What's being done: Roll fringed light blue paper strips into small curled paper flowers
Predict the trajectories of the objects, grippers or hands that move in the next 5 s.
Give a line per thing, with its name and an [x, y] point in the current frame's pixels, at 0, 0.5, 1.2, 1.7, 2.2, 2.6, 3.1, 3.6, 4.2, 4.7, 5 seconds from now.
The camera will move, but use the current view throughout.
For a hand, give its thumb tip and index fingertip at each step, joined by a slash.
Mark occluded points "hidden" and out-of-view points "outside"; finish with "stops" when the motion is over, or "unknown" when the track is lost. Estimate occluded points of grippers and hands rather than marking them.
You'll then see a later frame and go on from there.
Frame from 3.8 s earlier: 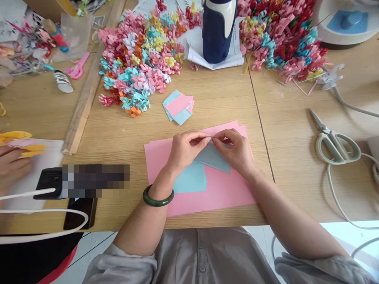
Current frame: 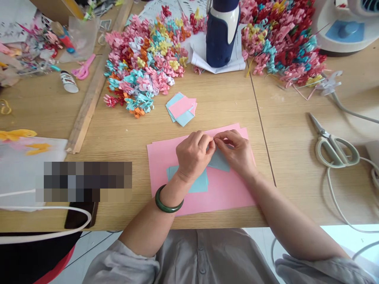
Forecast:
fringed light blue paper strip: [217, 159] [215, 156] [214, 154] [214, 155] [214, 154] [214, 155] [213, 155] [213, 155] [216, 156] [213, 152] [212, 149]
left hand: [210, 138]/[211, 144] [213, 140]/[216, 139] [208, 138]/[213, 139] [210, 138]/[213, 139] [209, 139]/[213, 141] [210, 139]/[212, 140] [211, 143]/[208, 143] [210, 142]/[207, 145] [215, 139]/[218, 136] [208, 135]/[211, 135] [210, 136]/[212, 138]

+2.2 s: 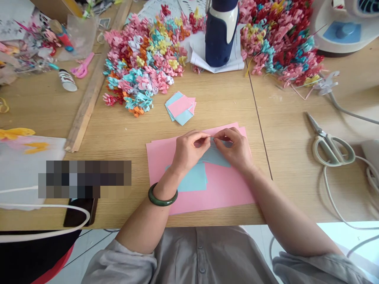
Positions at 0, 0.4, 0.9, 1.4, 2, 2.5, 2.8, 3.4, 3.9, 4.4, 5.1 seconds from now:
left hand: [208, 138]/[212, 139] [209, 138]/[211, 139] [210, 141]/[207, 142] [209, 141]/[206, 144] [214, 137]/[217, 135] [207, 133]/[210, 133] [209, 135]/[211, 137] [211, 138]/[213, 137] [209, 138]/[211, 140] [211, 142]/[206, 145] [213, 137]/[216, 139]
right hand: [216, 139]/[215, 141] [215, 139]/[211, 138] [217, 141]/[210, 143] [209, 143]/[209, 145] [217, 134]/[215, 137] [214, 138]/[212, 138] [215, 138]/[211, 137] [216, 139]/[211, 141] [217, 140]/[212, 141] [209, 142]/[211, 145] [216, 133]/[214, 140]

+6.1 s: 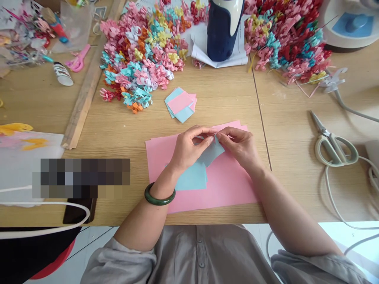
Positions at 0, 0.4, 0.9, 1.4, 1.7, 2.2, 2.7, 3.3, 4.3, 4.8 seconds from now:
fringed light blue paper strip: [210, 150] [208, 149] [209, 148] [210, 148] [211, 147] [212, 146] [212, 141] [208, 136] stops
left hand: [214, 137]/[217, 133] [213, 136]/[215, 136] [212, 136]/[214, 136] [214, 134]/[217, 134] [214, 135]/[217, 136] [213, 135]/[215, 138] [214, 135]/[217, 136] [214, 131]/[212, 141] [215, 134]/[215, 136] [212, 135]/[215, 136]

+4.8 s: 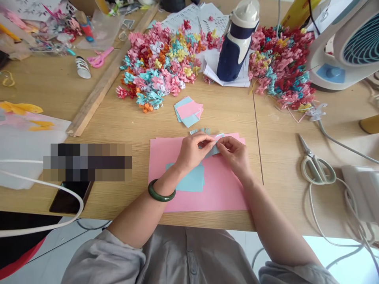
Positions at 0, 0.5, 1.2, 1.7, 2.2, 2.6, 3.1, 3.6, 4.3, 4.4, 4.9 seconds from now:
fringed light blue paper strip: [210, 144] [210, 141] [210, 137] [212, 139] [215, 137] [209, 135] [208, 135] [208, 136] [215, 142] [216, 149] [214, 155]
left hand: [214, 142]/[216, 143] [215, 142]/[218, 144] [214, 141]/[216, 143] [212, 136]/[215, 133] [211, 132]/[204, 122] [216, 144]/[212, 127] [217, 142]/[213, 130] [214, 139]/[208, 123] [214, 136]/[205, 121] [207, 129]/[201, 116] [211, 136]/[213, 138]
right hand: [215, 143]/[217, 146] [217, 141]/[219, 146] [219, 139]/[218, 147] [218, 140]/[219, 146] [225, 136]/[224, 143] [218, 140]/[219, 147] [217, 141]/[219, 145] [218, 142]/[219, 144] [225, 140]/[223, 145] [224, 142]/[224, 149] [222, 147]/[221, 153]

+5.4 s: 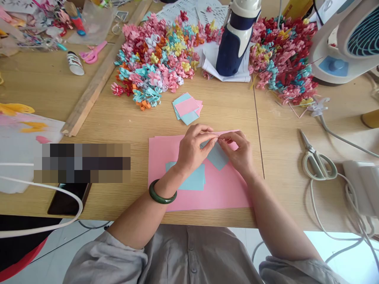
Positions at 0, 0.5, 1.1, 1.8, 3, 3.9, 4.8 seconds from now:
left hand: [216, 137]/[220, 137] [217, 136]/[219, 139] [218, 136]/[218, 143] [217, 135]/[217, 141] [219, 139]/[220, 141] [219, 139]/[218, 143] [217, 145]/[211, 145]

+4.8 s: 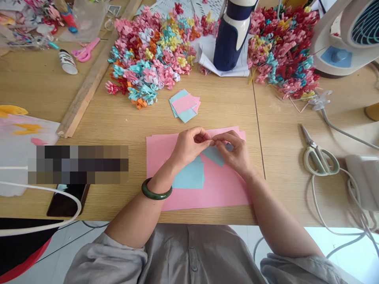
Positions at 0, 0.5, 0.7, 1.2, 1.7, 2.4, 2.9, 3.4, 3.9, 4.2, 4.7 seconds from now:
fringed light blue paper strip: [216, 153] [216, 153] [216, 153] [216, 153] [215, 153] [212, 143] [208, 143] stops
left hand: [216, 142]/[210, 142] [216, 142]/[210, 141] [217, 137]/[218, 132] [218, 132]/[217, 140] [216, 133]/[214, 140] [216, 133]/[215, 135] [216, 140]/[214, 141] [216, 140]/[217, 141] [217, 137]/[218, 144] [219, 136]/[216, 148] [217, 137]/[214, 145]
right hand: [218, 142]/[212, 143] [213, 140]/[214, 143] [219, 134]/[217, 140] [219, 134]/[218, 141] [218, 135]/[215, 140] [215, 139]/[212, 137] [219, 137]/[217, 149] [215, 137]/[219, 147] [218, 135]/[220, 142] [217, 136]/[220, 141] [215, 139]/[216, 142]

